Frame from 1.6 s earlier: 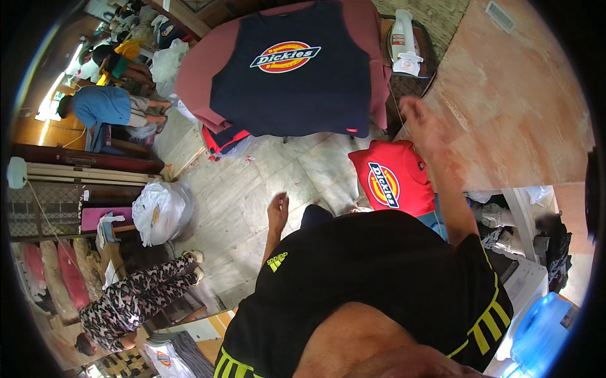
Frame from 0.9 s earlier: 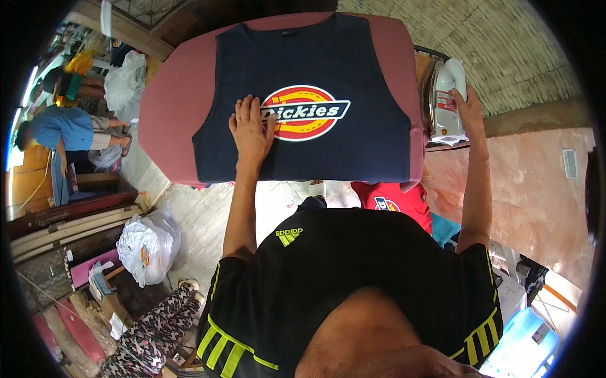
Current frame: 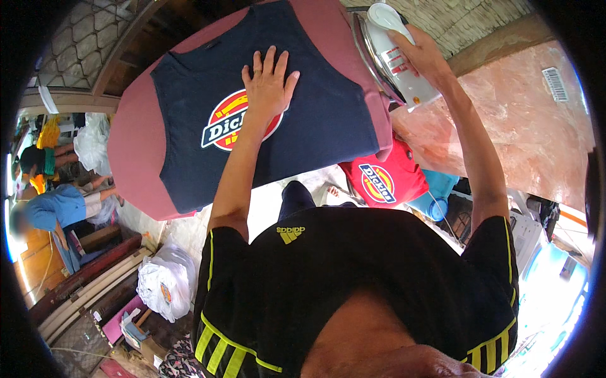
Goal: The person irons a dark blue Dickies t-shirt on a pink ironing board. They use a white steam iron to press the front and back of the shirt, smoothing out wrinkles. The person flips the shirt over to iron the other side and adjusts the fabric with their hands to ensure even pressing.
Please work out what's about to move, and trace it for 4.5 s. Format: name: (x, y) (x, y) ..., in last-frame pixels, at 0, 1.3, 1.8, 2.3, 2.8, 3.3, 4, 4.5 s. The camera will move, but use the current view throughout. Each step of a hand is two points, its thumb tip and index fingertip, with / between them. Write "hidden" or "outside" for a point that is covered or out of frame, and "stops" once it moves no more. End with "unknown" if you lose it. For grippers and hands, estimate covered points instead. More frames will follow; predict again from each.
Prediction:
white steam iron: (396, 57) (288, 23) (293, 27) (315, 83) (328, 106) (332, 147) (329, 100) (296, 27)
left hand: (296, 74)/(286, 52) (265, 22)/(263, 6) (257, 21)/(255, 9) (255, 20)/(256, 5) (255, 17)/(256, 3) (254, 17)/(256, 3) (268, 13)/(259, 4) (255, 7)/(255, 7)
right hand: (390, 32)/(392, 42) outside/(300, 2) outside/(300, 4) (331, 82)/(346, 72) (338, 102)/(356, 101) (342, 169)/(355, 157) (347, 106)/(362, 95) outside

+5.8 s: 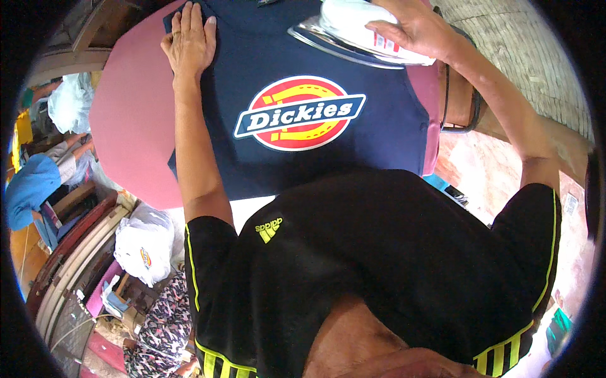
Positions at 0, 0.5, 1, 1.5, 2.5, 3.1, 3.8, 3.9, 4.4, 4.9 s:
white steam iron: (362, 34) (300, 45) (293, 45) (270, 33) (224, 7) (226, 11) (222, 19) (216, 17) (208, 34) (189, 123)
left hand: (207, 20)/(199, 3) (202, 16)/outside (197, 22)/(194, 3) (191, 15)/outside (177, 10)/(178, 9) (181, 11)/(179, 10) (155, 21)/(155, 19) (140, 57)/(137, 55) (175, 151)/(177, 161) (171, 156)/(170, 156)
right hand: (373, 28)/(384, 16) (287, 27)/(297, 8) (282, 32)/(288, 11) (258, 26)/(268, 7) outside outside outside (176, 1)/outside (203, 23)/(211, 6) (189, 115)/(180, 98)

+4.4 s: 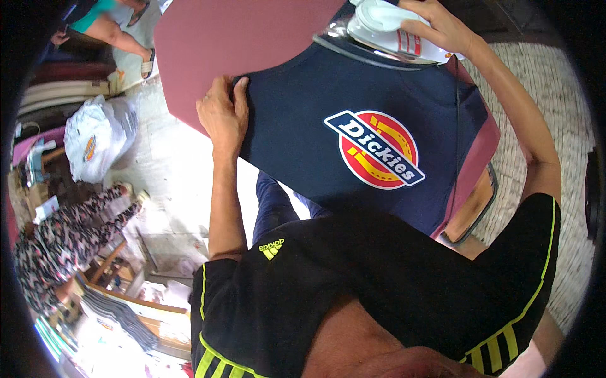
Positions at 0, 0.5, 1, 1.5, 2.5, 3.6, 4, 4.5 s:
white steam iron: (390, 36) (315, 73) (298, 76) (240, 110) (459, 118) (416, 83) (414, 74) (398, 51)
left hand: (245, 78)/(234, 87) (241, 78)/(235, 78) (227, 120)/(214, 98) (193, 141)/(177, 139) (410, 239)/(422, 228) (345, 68)/(346, 40) (353, 55)/(353, 31) outside
right hand: (402, 29)/(413, 25) (329, 68)/(335, 49) (309, 72)/(314, 51) (232, 110)/(242, 81) (472, 117)/(473, 107) (422, 76)/(430, 72) (418, 58)/(426, 52) (421, 13)/(422, 27)

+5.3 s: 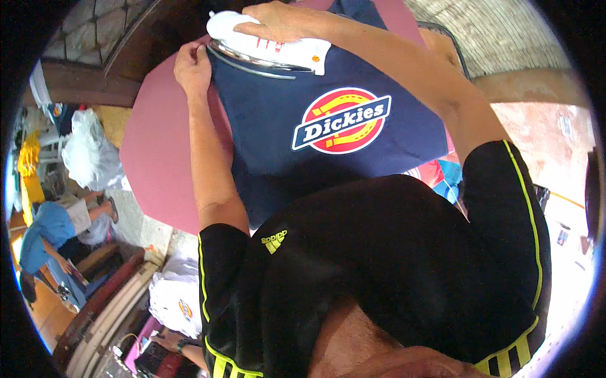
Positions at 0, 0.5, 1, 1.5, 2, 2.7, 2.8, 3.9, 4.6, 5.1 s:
white steam iron: (267, 45) (437, 53) (377, 25) (397, 60) (423, 140) (426, 158) (424, 158) (344, 187) (278, 201) (251, 181)
left hand: (201, 47)/(198, 44) (355, 74)/(346, 47) (351, 73)/(346, 46) (346, 71)/(340, 46) (346, 70)/(341, 44) (344, 99)/(336, 67) (342, 113)/(330, 80) (231, 174)/(225, 165) (207, 178)/(210, 170) (194, 183)/(197, 175)
right hand: (237, 25)/(250, 23) (439, 28)/(439, 29) outside (394, 29)/(397, 25) (442, 141)/(446, 130) (443, 169)/(446, 155) (443, 169)/(446, 154) (353, 212)/(354, 194) (280, 227)/(285, 207) (241, 199)/(249, 179)

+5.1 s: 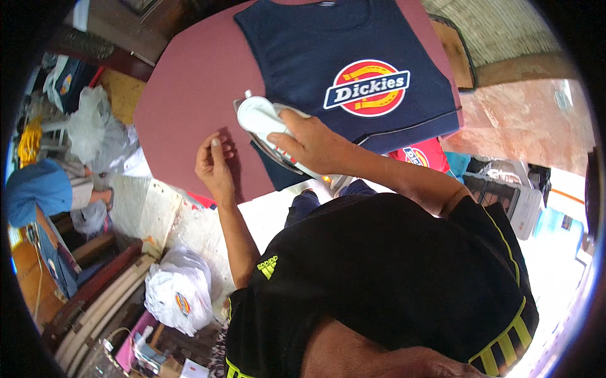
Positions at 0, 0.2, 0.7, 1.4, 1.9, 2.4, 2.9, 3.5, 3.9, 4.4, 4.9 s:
white steam iron: (279, 136) (309, 147) (463, 89) (449, 55) (463, 62) stops
left hand: (215, 139)/(218, 133) (222, 126)/(225, 119) (338, 85)/(324, 56) (319, 85)/(302, 59) (340, 66)/(338, 40) (379, 43)/(374, 21) (374, 18)/outside (368, 6)/outside (371, 6)/outside (380, 9)/outside (382, 11)/outside
right hand: (273, 144)/(280, 130) (313, 155)/(313, 136) (474, 74)/(468, 78) (448, 40)/(449, 35) (431, 102)/(440, 95) (409, 127)/(424, 115) (420, 129)/(425, 116) (417, 132)/(422, 119) (418, 131)/(422, 118) (424, 131)/(428, 117) (426, 127)/(427, 118)

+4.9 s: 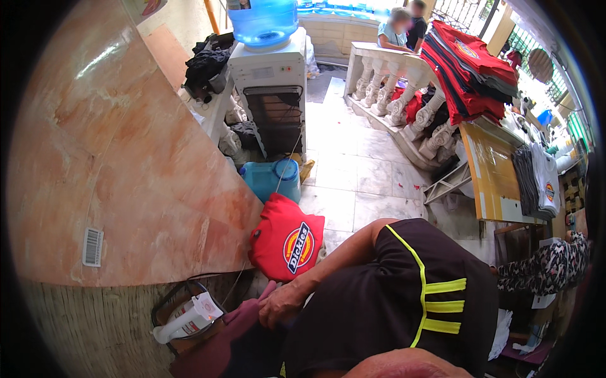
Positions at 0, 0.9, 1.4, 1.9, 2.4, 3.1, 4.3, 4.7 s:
white steam iron: (188, 318) (188, 318) (186, 319) (178, 323) outside outside outside outside
left hand: outside outside (268, 331)/(241, 340) outside outside outside stops
right hand: (283, 325)/(275, 331) (269, 341)/(258, 349) (179, 316)/(161, 314) (162, 331)/(165, 325) outside outside outside outside

